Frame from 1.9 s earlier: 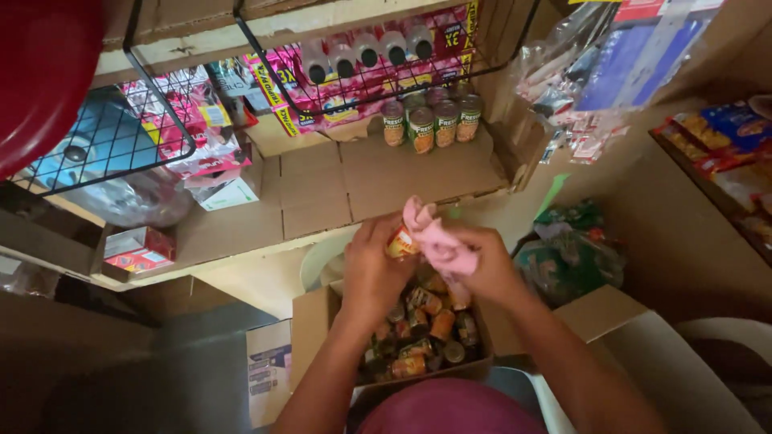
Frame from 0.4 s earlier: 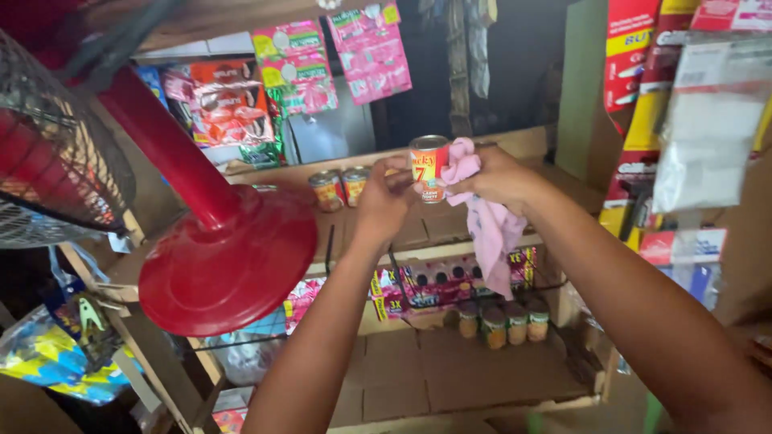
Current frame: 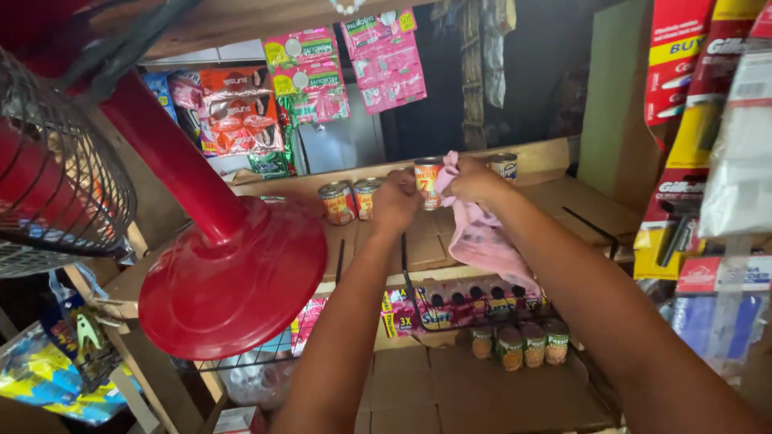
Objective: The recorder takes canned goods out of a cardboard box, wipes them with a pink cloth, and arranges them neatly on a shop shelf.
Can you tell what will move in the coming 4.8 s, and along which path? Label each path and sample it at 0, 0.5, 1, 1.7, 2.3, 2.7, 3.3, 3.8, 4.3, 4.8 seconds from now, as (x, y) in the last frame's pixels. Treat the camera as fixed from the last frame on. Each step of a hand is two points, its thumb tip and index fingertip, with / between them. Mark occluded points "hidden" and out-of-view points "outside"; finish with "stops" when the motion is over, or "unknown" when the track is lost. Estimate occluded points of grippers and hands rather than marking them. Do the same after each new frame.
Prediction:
pink cloth: (480, 235) (469, 232) (467, 236) (473, 242) (528, 297) (522, 397) outside outside outside outside
left hand: (425, 196)/(412, 187) (407, 200)/(388, 183) (387, 194)/(385, 179) (382, 211)/(383, 196) (431, 259)/(432, 251) (492, 408)/(503, 414) outside outside outside outside
right hand: (443, 197)/(442, 177) (429, 206)/(431, 180) (430, 204)/(432, 192) (458, 208)/(461, 192) (493, 262)/(496, 248) (501, 393)/(498, 363) outside outside outside outside

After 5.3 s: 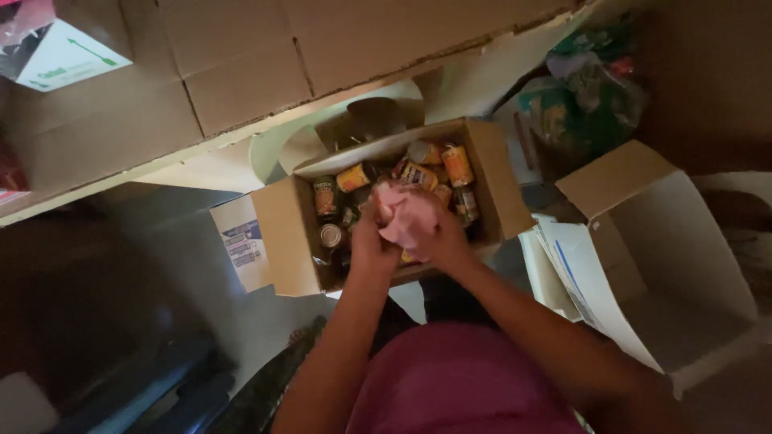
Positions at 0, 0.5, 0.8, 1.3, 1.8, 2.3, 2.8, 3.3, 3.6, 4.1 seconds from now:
pink cloth: (410, 217) (458, 198) (437, 210) (442, 230) (458, 221) (574, 175) hidden hidden hidden hidden
red and yellow Lucky 7 can: (384, 211) (397, 212) (395, 212) (393, 212) (407, 191) (450, 85) hidden hidden hidden hidden
left hand: (376, 201)/(385, 189) (395, 205)/(378, 174) (428, 242)/(415, 172) (405, 212)/(375, 175) (419, 210)/(380, 161) (427, 170)/(382, 15) unknown
right hand: (407, 223)/(408, 195) (458, 183)/(452, 181) (424, 200)/(420, 178) (435, 219)/(424, 189) (444, 199)/(438, 169) (525, 149)/(511, 36) unknown

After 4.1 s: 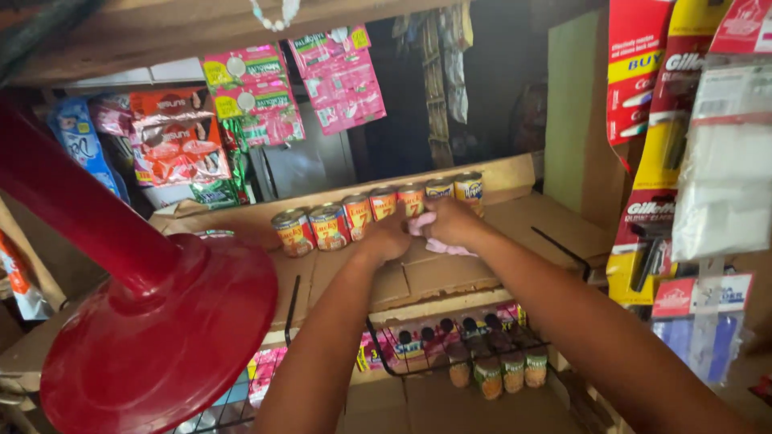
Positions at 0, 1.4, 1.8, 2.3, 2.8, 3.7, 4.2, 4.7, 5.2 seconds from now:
pink cloth: (437, 236) outside outside outside outside outside outside outside outside
left hand: (409, 232)/(400, 199) outside outside outside outside outside outside outside outside
right hand: (419, 227)/(412, 215) outside outside outside outside outside outside outside outside

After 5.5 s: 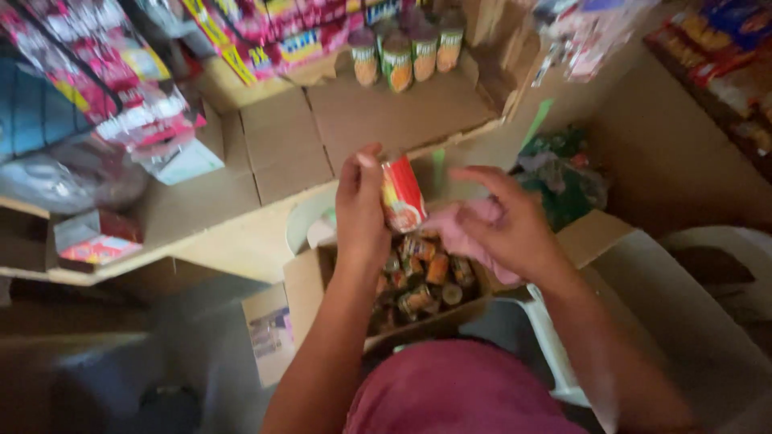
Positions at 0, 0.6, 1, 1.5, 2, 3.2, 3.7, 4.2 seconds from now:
pink cloth: (473, 231) (488, 96) outside outside outside outside (441, 167) (448, 204)
red and yellow Lucky 7 can: (402, 193) outside outside outside outside outside hidden hidden
left hand: (359, 156)/(377, 151) (379, 15)/outside outside outside outside outside (367, 193)/(375, 184) (418, 233)/(410, 227)
right hand: (470, 207)/(463, 188) (455, 43)/outside outside outside outside outside (427, 170)/(422, 172) (436, 199)/(436, 195)

